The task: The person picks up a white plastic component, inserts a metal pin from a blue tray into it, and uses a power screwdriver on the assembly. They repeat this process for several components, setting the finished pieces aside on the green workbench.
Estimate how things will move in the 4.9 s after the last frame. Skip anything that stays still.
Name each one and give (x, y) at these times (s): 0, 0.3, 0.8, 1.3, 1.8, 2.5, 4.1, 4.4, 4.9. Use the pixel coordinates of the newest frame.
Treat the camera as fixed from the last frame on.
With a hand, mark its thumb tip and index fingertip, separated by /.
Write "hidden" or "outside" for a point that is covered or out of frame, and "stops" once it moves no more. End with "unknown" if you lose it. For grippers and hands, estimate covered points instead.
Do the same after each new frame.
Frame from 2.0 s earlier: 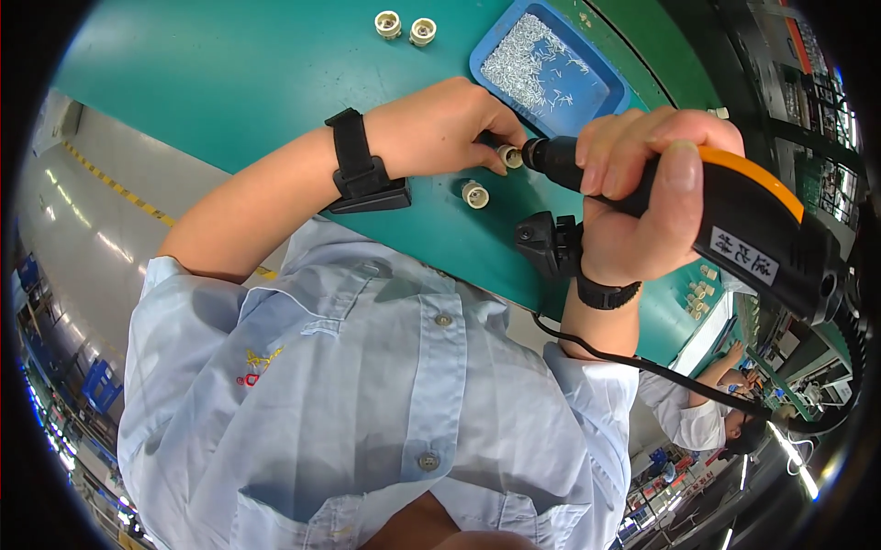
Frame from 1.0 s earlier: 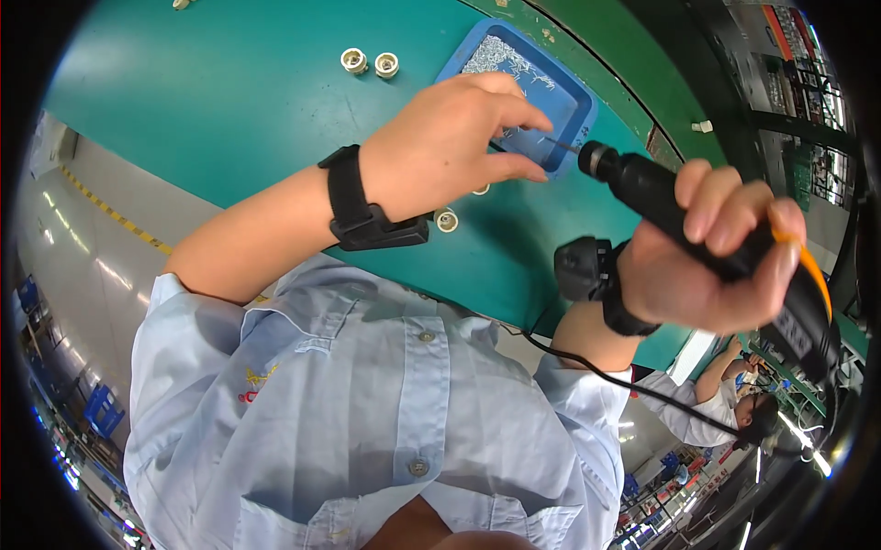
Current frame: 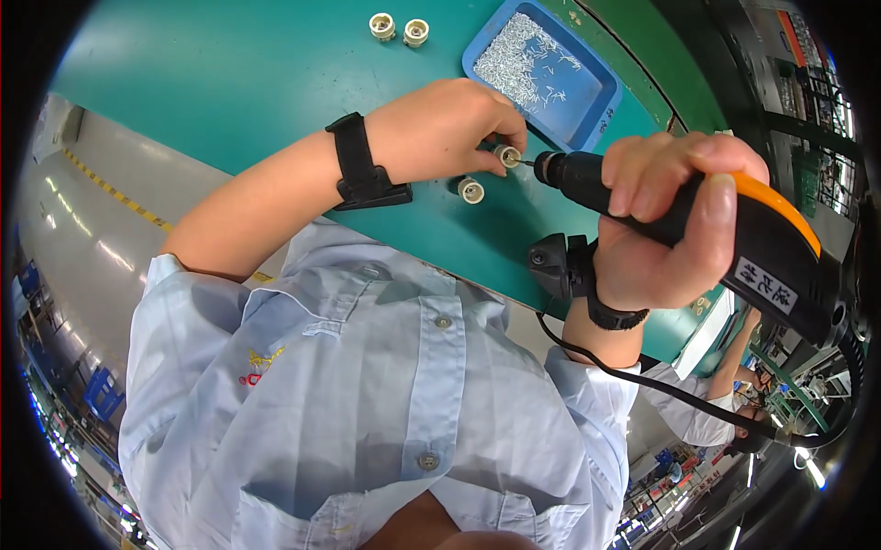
black and orange power screwdriver: (695, 220) (692, 217) (677, 218) (712, 268) (716, 312) (717, 312) (722, 181) (724, 191) (712, 271)
white plastic socket component: (508, 155) (511, 160) (511, 168) (536, 98) (561, 21) outside stops
left hand: (494, 166)/(508, 148) (496, 168)/(510, 150) (495, 177)/(510, 159) (485, 153)/(506, 131) (548, 56)/(538, 29) (344, 3)/outside (531, 107)/(540, 96) (527, 97)/(533, 91) (524, 166)/(528, 152)
right hand: (733, 195)/(700, 134) (693, 170)/(668, 127) (680, 187)/(663, 150) (788, 349)/(795, 279) (749, 328)/(750, 297) (751, 314)/(751, 289) (772, 170)/(751, 133) (774, 183)/(758, 142) (790, 346)/(798, 283)

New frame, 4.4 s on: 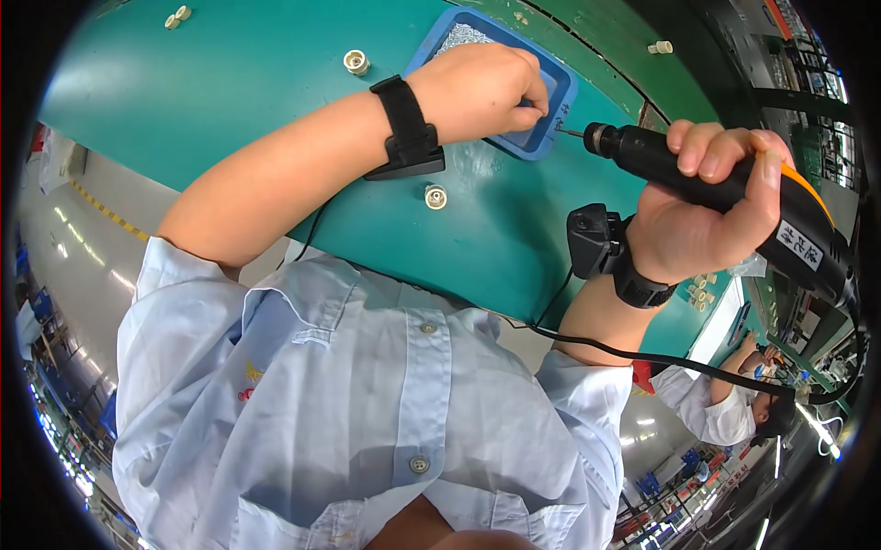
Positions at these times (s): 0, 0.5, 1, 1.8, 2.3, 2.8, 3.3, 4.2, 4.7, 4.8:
black and orange power screwdriver: (723, 186) (712, 270) (669, 257) (647, 231) (624, 229) (726, 207) (711, 198) (677, 251) (648, 202) (645, 198)
white plastic socket component: (435, 198) (435, 198) (435, 198) (479, 183) (481, 189) (477, 186) (465, 186) (465, 186) (469, 179) (471, 180)
left hand: (523, 111)/(528, 105) (517, 179)/(520, 164) (472, 207)/(478, 176) (478, 202)/(488, 179) (490, 208)/(494, 186) (480, 205)/(500, 179) (504, 176)/(528, 136) (488, 194)/(487, 157) (474, 197)/(488, 165) (476, 197)/(489, 167)
right hand: (774, 168)/(753, 127) (805, 345)/(808, 271) (763, 320)/(749, 224) (682, 221)/(649, 153) (631, 220)/(615, 175) (794, 215)/(769, 150) (779, 206)/(751, 137) (768, 311)/(752, 187) (679, 173)/(628, 114) (664, 167)/(621, 110)

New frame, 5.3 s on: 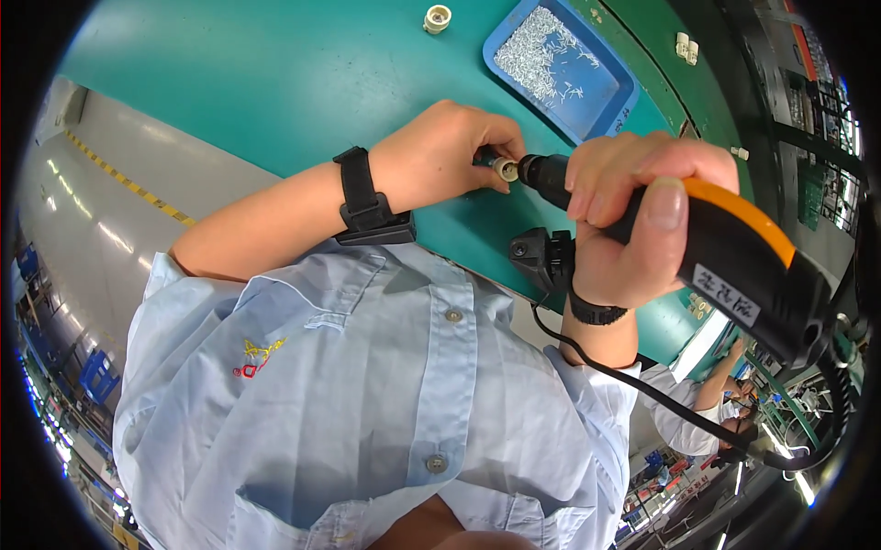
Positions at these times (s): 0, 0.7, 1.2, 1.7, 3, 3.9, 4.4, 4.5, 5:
black and orange power screwdriver: (681, 231) (742, 124) (759, 230) (758, 311) (735, 257) (685, 195) (777, 188) (764, 156) (741, 134)
white plastic socket component: (505, 169) (518, 189) stops
white plastic socket component: (436, 19) (436, 19) (436, 19) (436, 19) (502, 142) (505, 151) (499, 143) stops
left hand: (502, 185)/(516, 158) (540, 172)/(547, 134) (589, 125)/(587, 109) (567, 150)/(573, 140) (502, 161)/(513, 139) (503, 168)/(510, 149) (495, 165)/(517, 134) (495, 178)/(511, 140) (533, 90)/(543, 69)
right hand: (671, 186)/(651, 155) (748, 75)/(737, 70) (810, 241)/(799, 190) (805, 406)/(832, 345) (815, 329)/(819, 237) (696, 164)/(664, 123) (814, 182)/(792, 136) (791, 131)/(770, 103) (763, 98)/(742, 72)

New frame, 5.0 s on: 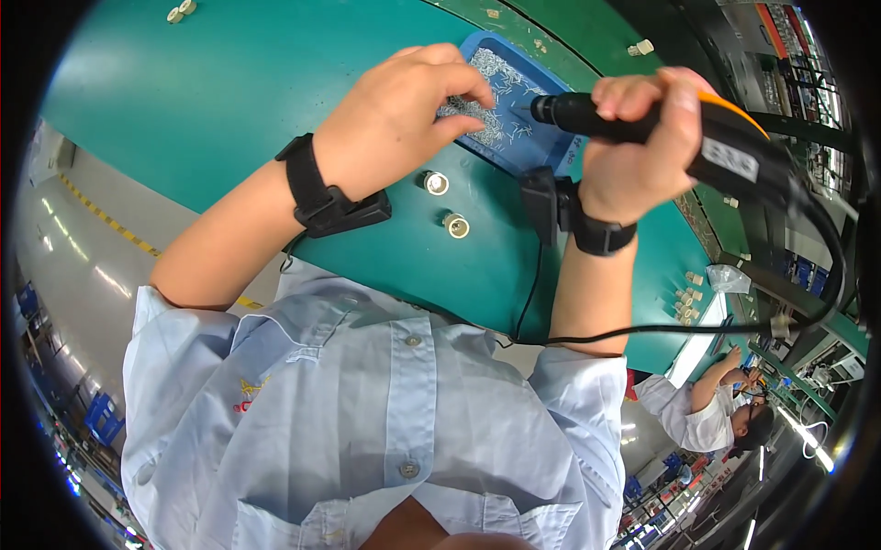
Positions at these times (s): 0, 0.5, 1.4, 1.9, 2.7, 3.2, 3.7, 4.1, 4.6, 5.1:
black and orange power screwdriver: (668, 133) (666, 270) (613, 208) (600, 195) (675, 363) (648, 401) (628, 398) (627, 367) (623, 372) (641, 366)
white plastic socket component: (457, 225) (457, 225) (457, 225) (457, 225) (453, 146) outside outside stops
white plastic socket component: (436, 183) (444, 178) (455, 171) (454, 174) (471, 139) outside (606, 11) stops
white plastic socket component: hidden hidden hidden hidden hidden hidden (682, 295) (669, 271) (666, 272) hidden
left hand: (472, 127)/(478, 105) (475, 178)/(479, 171) (443, 183)/(470, 165) (439, 183)/(465, 166) (475, 177)/(465, 146) outside (658, 285)/(677, 270) (659, 270)/(668, 266) (653, 280)/(667, 269) (642, 275)/(651, 264)
right hand: (686, 91)/(663, 70) (776, 351)/(765, 262) (660, 177)/(615, 117) (600, 150)/(567, 121) (689, 380)/(687, 341) (650, 386)/(649, 364) (622, 371)/(633, 368) (613, 357)/(625, 354) (607, 374)/(631, 363) (623, 350)/(638, 347)

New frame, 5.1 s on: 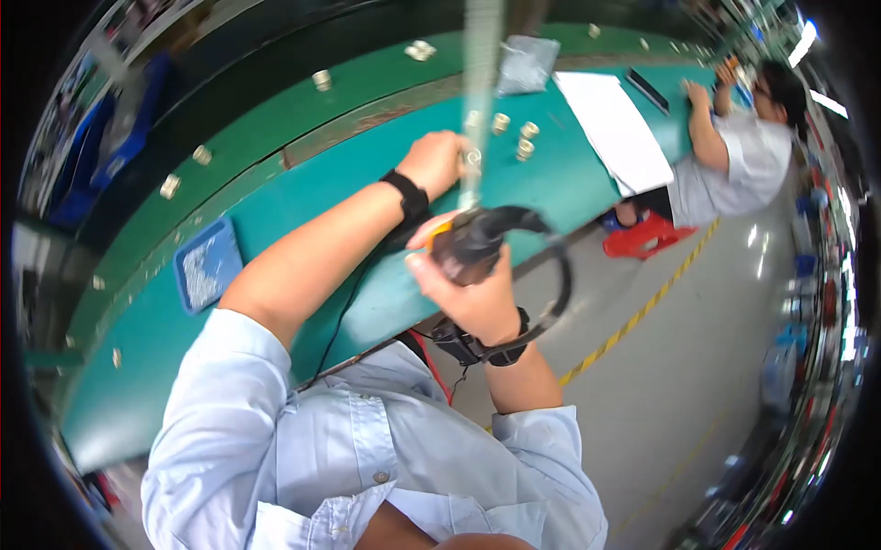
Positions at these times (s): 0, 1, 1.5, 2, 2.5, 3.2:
black and orange power screwdriver: (465, 245) (208, 199) (229, 174) (223, 185) (232, 205) (227, 227)
white plastic socket component: (471, 157) (268, 322) stops
left hand: (472, 175)/(470, 159) (274, 341)/(262, 322) (272, 350)/(257, 322) (265, 246)/(264, 240) (270, 268)/(258, 264) (269, 265)/(260, 255)
right hand: (410, 264)/(419, 243) (184, 195)/(189, 192) (205, 149)/(207, 151) (202, 140)/(193, 154) (207, 136)/(187, 155) (198, 167)/(176, 181)

